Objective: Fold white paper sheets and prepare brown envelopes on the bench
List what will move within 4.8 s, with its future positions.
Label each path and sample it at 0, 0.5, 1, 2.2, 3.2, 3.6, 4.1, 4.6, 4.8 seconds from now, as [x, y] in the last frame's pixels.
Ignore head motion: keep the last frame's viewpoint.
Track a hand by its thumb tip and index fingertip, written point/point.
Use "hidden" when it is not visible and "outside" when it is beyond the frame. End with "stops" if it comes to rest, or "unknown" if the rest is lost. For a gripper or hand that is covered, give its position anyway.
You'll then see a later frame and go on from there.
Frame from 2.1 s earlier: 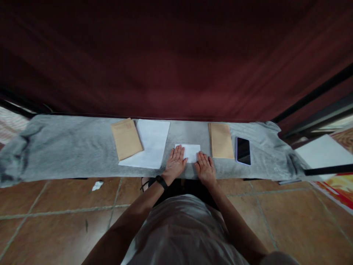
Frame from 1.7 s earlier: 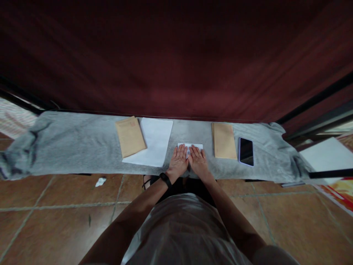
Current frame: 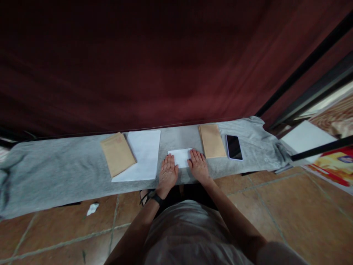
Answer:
left hand: [176, 167]/[173, 157] [189, 166]/[186, 156] [177, 163]/[173, 154] [182, 162]/[180, 153] [173, 162]/[170, 153] [170, 159]/[161, 147] [169, 177]/[179, 167] [192, 167]/[190, 157] [185, 171]/[180, 159]
right hand: [189, 161]/[190, 152] [187, 172]/[184, 163] [191, 170]/[191, 160] [185, 163]/[185, 155] [188, 153]/[186, 148] [189, 150]/[185, 150] [194, 171]/[188, 170] [193, 174]/[187, 169] [192, 174]/[186, 169]

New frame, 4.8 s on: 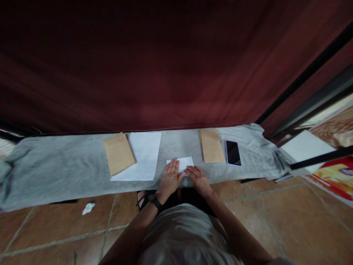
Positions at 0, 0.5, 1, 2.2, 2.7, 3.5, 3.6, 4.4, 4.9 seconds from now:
left hand: [183, 174]/[179, 162] [178, 180]/[177, 168] [174, 180]/[176, 171] [174, 188]/[174, 175] [189, 178]/[188, 168] [176, 175]/[172, 164] stops
right hand: [191, 177]/[184, 172] [191, 177]/[185, 171] [187, 172]/[185, 164] [171, 172]/[169, 165] [189, 178]/[187, 167] [185, 174]/[186, 164] [182, 174]/[182, 164] [189, 175]/[192, 163] [190, 179]/[190, 167]

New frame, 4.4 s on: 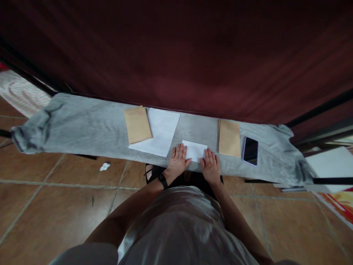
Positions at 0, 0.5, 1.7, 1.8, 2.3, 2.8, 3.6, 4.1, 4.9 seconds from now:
left hand: [190, 160]/[186, 147] [188, 159]/[186, 148] [185, 151]/[186, 150] [186, 147]/[185, 147] [185, 152]/[184, 143] [185, 151]/[183, 141] [184, 151]/[185, 145] [204, 169]/[201, 154] [207, 164]/[206, 153]
right hand: [201, 160]/[206, 151] [201, 164]/[203, 153] [206, 158]/[202, 153] [208, 154]/[206, 153] [210, 149]/[207, 148] [202, 155]/[202, 146] [199, 162]/[199, 152] [200, 164]/[199, 154] [205, 165]/[206, 155]

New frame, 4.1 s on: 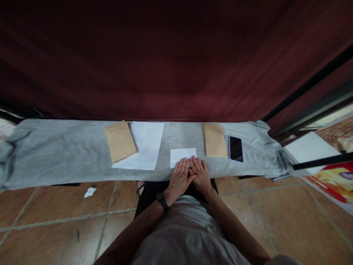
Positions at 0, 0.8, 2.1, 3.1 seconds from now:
left hand: [194, 176]/[190, 162] [196, 171]/[195, 159] [183, 176]/[184, 163] [175, 184]/[176, 169]
right hand: [191, 171]/[188, 161] [196, 172]/[195, 161] [193, 171]/[194, 160] [179, 169]/[177, 160]

